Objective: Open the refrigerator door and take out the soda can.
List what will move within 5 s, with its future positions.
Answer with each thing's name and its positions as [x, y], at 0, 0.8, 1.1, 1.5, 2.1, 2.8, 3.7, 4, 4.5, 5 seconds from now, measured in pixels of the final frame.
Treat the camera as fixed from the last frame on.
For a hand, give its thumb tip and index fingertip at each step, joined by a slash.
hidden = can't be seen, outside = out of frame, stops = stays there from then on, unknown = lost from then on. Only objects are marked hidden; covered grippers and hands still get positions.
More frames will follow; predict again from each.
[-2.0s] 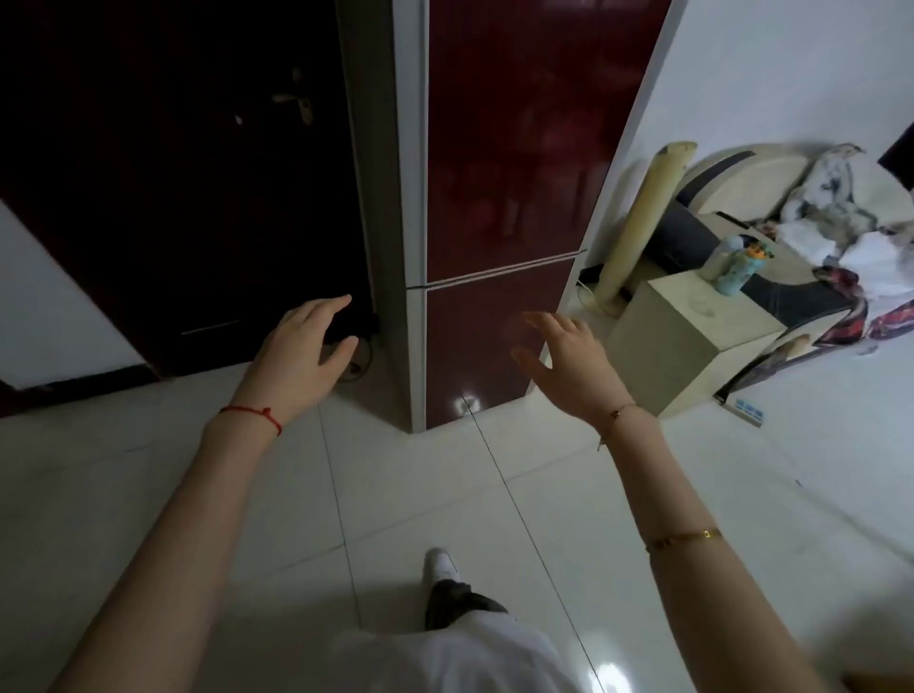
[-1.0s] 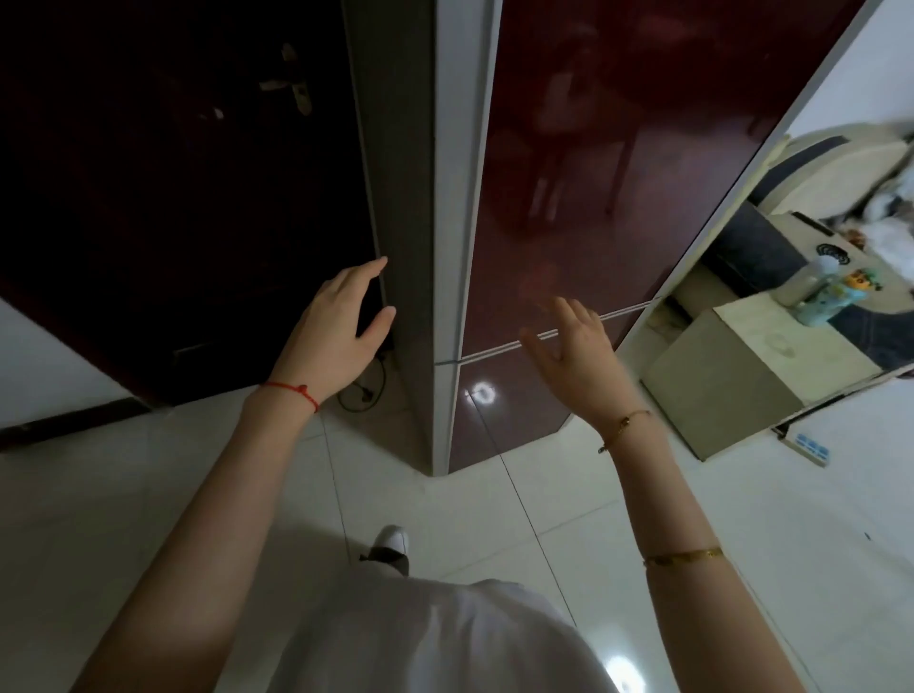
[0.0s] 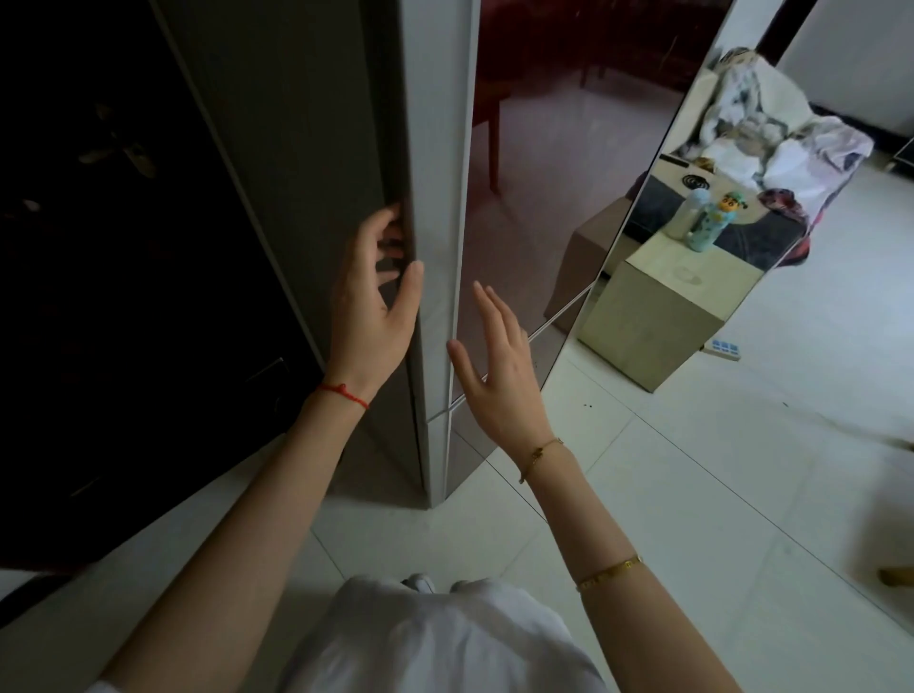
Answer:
dark red upper refrigerator door: [550, 164] [557, 155] [558, 158] [588, 202] [697, 242] [770, 227] [767, 168] [752, 157] [724, 123] [704, 120]
left hand: [417, 261]/[394, 210] [415, 261]/[395, 213] [419, 262]/[401, 215] [542, 321]/[544, 284] [692, 368]/[720, 332] [893, 372]/outside outside outside outside outside
right hand: [450, 338]/[477, 283] [454, 347]/[490, 290] [453, 350]/[490, 296] [535, 378]/[580, 337] [685, 407]/[717, 370] [908, 425]/[890, 404] outside outside outside outside

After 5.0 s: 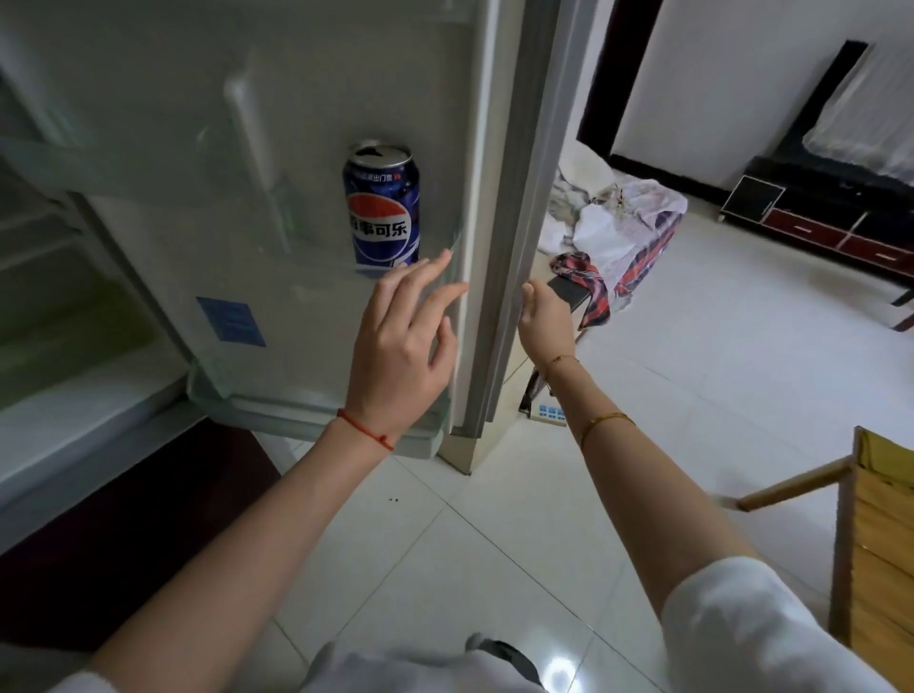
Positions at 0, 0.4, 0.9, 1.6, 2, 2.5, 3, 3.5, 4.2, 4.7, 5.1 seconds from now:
dark red upper refrigerator door: [307, 214] [315, 202] [329, 142] [327, 121] [352, 112] [353, 167] [377, 201] [365, 282] [138, 495] outside outside
blue Pepsi can: [383, 207] [383, 207] [383, 207] [410, 175] [406, 145] [409, 227] [385, 334] [282, 574] outside outside outside
left hand: [436, 314]/[455, 282] [462, 280]/[470, 235] [449, 193]/[375, 146] [439, 179]/[377, 150] [439, 145]/[365, 108] [442, 233]/[368, 191] [423, 341]/[337, 298] [340, 578]/[190, 537] outside outside outside
right hand: [530, 286]/[525, 308] [527, 259]/[523, 280] [524, 240]/[511, 262] [534, 207]/[500, 228] [524, 219]/[495, 237] [526, 242]/[496, 253] [531, 283]/[497, 286] [480, 392]/[452, 389] [214, 648]/[247, 513] outside outside

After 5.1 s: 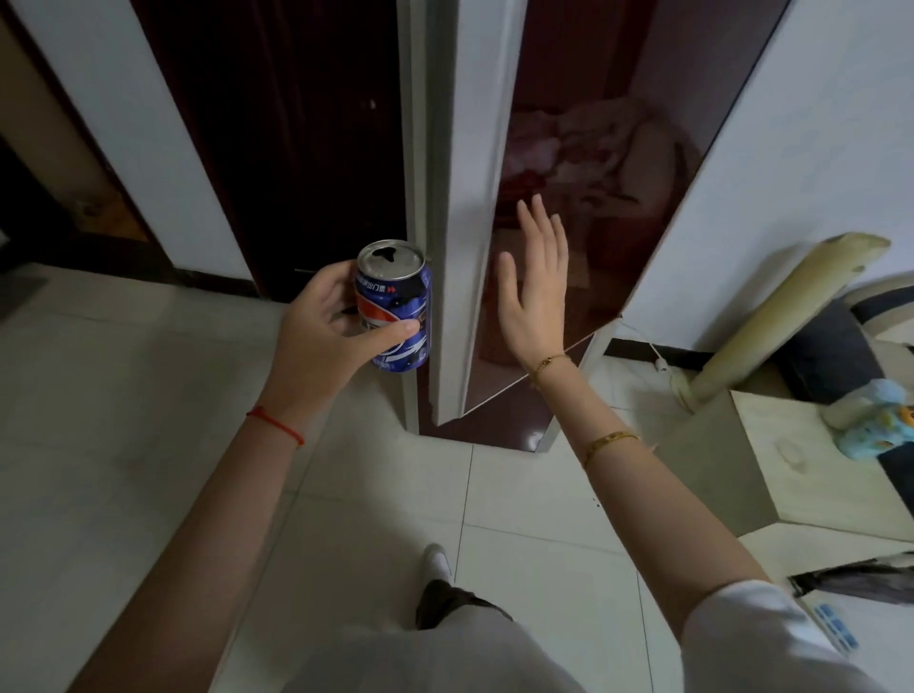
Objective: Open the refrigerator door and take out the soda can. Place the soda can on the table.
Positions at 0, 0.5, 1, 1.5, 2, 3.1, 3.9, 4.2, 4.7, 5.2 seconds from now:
dark red upper refrigerator door: [586, 179] [565, 132] [549, 110] [542, 102] [533, 98] [533, 98] [533, 98] [533, 98] hidden hidden
blue Pepsi can: [394, 306] [401, 236] [407, 201] [399, 180] [398, 165] [465, 218] [607, 448] outside outside hidden
left hand: [408, 333]/[379, 274] [416, 255]/[388, 209] [418, 218]/[394, 178] [405, 195]/[390, 158] [402, 180]/[392, 144] [460, 236]/[472, 201] [566, 442]/[621, 411] outside/[727, 663] outside unknown
right hand: [510, 253]/[527, 208] [488, 194]/[487, 155] [469, 163]/[467, 128] [461, 138]/[464, 110] [464, 145]/[471, 127] [481, 269]/[469, 269] [587, 489]/[574, 462] outside outside unknown

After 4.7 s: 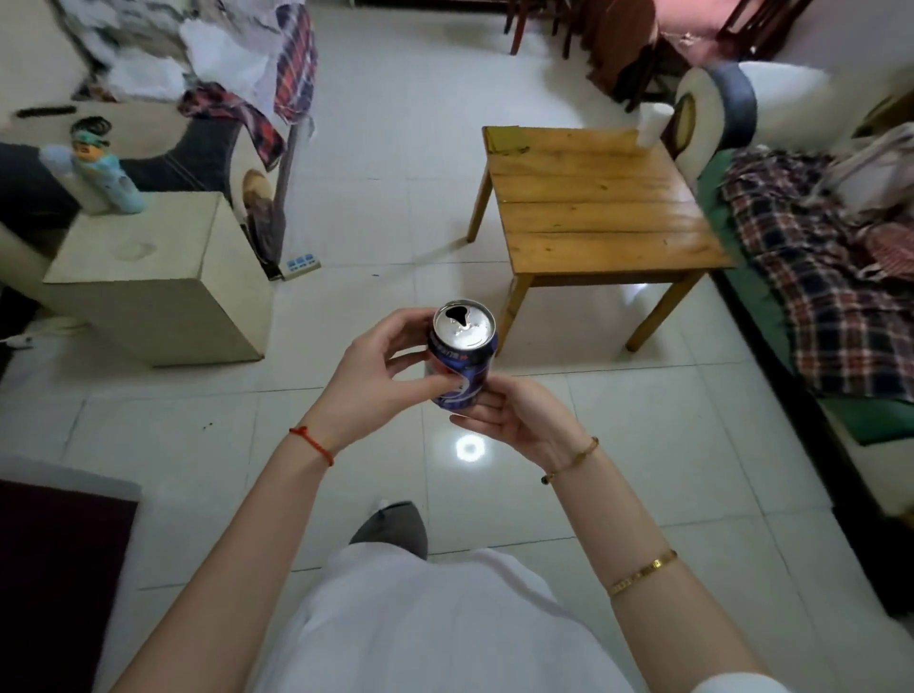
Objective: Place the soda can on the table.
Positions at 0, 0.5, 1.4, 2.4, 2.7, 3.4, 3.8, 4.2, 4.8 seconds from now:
blue Pepsi can: [461, 353] [588, 273] [716, 159] [763, 107] [744, 94] [695, 130] [664, 166] [652, 189] [651, 192]
left hand: [452, 385]/[441, 321] [590, 285]/[588, 233] [715, 161]/[724, 123] [783, 104]/[767, 78] [762, 88]/[751, 63] [704, 131]/[697, 108] [670, 172]/[657, 158] [656, 197]/[648, 177] [651, 198]/[634, 183]
right hand: [479, 385]/[451, 388] [590, 308]/[565, 310] [707, 188]/[686, 190] [761, 127]/[745, 134] [740, 115]/[724, 123] [697, 145]/[685, 153] [673, 178]/[665, 172] [660, 204]/[652, 195] [666, 200]/[666, 190]

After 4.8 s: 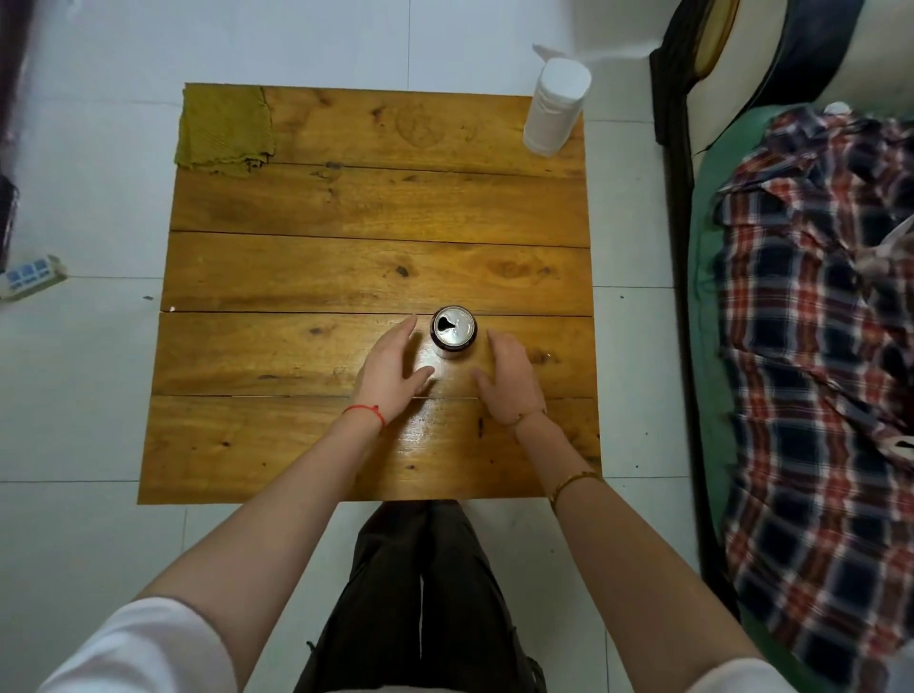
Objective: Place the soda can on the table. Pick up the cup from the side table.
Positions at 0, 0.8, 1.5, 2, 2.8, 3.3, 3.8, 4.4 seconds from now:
left hand: [430, 369]/[411, 317] [300, 495]/[288, 427] outside outside outside outside outside outside
right hand: [471, 367]/[489, 329] [432, 462]/[443, 391] [88, 626]/[76, 533] outside outside outside outside outside

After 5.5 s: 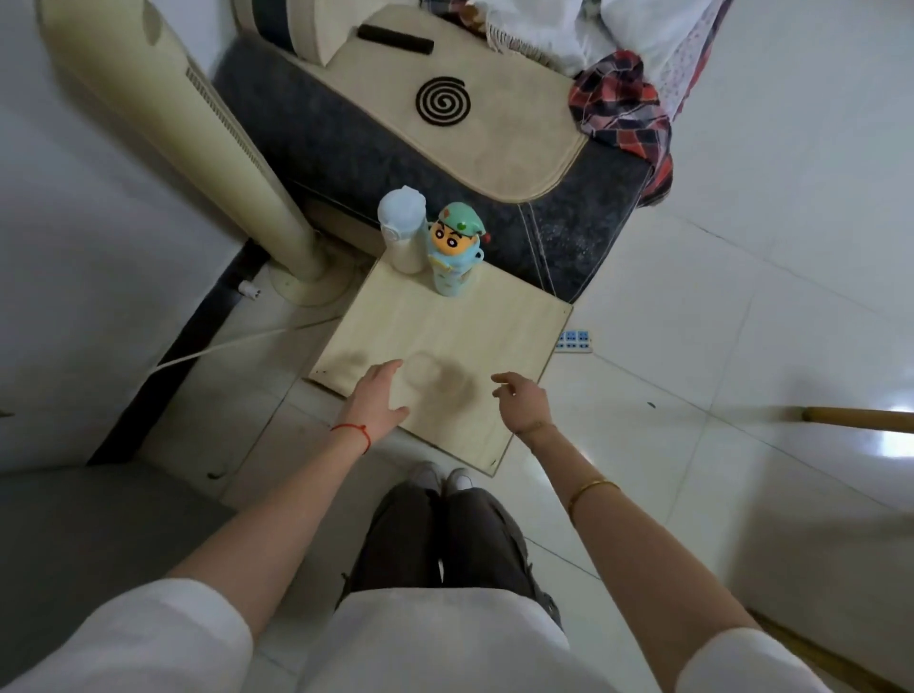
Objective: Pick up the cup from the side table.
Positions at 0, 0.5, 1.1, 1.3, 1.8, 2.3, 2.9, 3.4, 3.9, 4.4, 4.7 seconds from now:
clear plastic cup: [418, 374] [440, 379] [442, 361] [454, 363] [577, 423] outside outside outside outside outside outside
left hand: [408, 410]/[400, 361] [446, 397]/[434, 354] [452, 385]/[438, 333] [460, 401]/[448, 331] [576, 501]/[590, 386] outside outside outside outside outside unknown
right hand: [510, 390]/[494, 380] [479, 387]/[465, 375] [471, 374]/[458, 381] [486, 393]/[470, 396] [596, 469]/[578, 469] outside outside outside outside outside outside

